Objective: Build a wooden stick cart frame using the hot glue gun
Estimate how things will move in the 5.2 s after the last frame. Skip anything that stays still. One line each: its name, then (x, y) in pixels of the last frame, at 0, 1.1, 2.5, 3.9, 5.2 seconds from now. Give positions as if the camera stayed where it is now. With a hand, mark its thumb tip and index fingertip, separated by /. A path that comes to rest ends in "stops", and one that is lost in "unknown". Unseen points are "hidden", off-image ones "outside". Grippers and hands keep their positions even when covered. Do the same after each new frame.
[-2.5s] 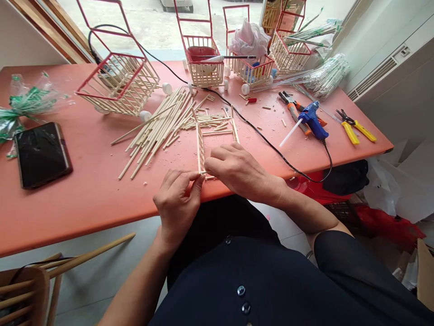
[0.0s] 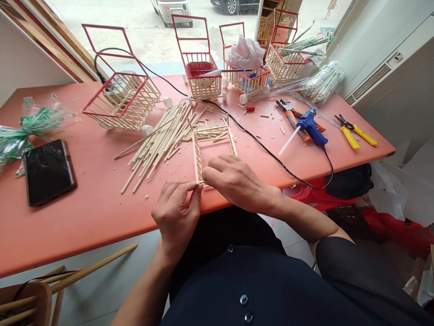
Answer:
wooden stick cart frame: (215, 153) (206, 148) stops

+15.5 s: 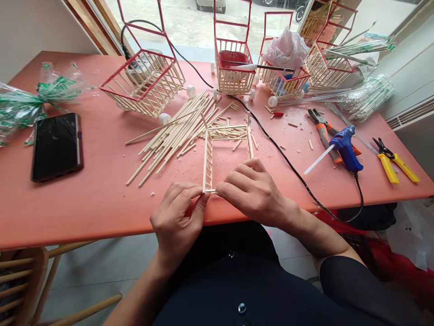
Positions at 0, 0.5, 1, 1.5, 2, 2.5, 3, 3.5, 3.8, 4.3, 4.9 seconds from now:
wooden stick cart frame: (227, 158) (227, 158) (227, 158) (227, 158) (227, 159) (227, 159) (224, 172) (225, 170) (228, 161) stops
left hand: (206, 193)/(206, 195) (206, 192)/(207, 195) (207, 192)/(209, 194) (207, 193)/(209, 195) (208, 193)/(209, 195) (206, 194)/(207, 195) (203, 209)/(204, 211) (203, 205)/(206, 207) (204, 194)/(209, 197) (205, 191)/(209, 192) (206, 190)/(209, 192)
right hand: (217, 190)/(225, 193) (217, 190)/(224, 192) (218, 189)/(224, 191) (220, 188)/(226, 192) (220, 189)/(226, 193) (220, 189)/(224, 193) (218, 207)/(222, 208) (216, 203)/(221, 204) (219, 191)/(225, 193) (219, 186)/(225, 191) (220, 187)/(225, 191)

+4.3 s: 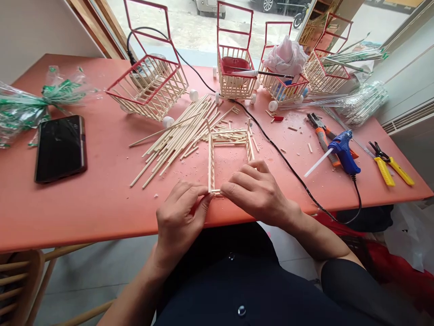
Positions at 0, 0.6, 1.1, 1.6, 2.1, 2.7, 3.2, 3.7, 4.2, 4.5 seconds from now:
left hand: (209, 192)/(212, 194) (209, 192)/(213, 194) (210, 193)/(214, 194) (210, 195)/(214, 194) (210, 194)/(214, 194) (210, 193)/(214, 194) (213, 194)/(213, 187) (211, 196)/(222, 193) (211, 194)/(223, 194) (212, 194)/(217, 188)

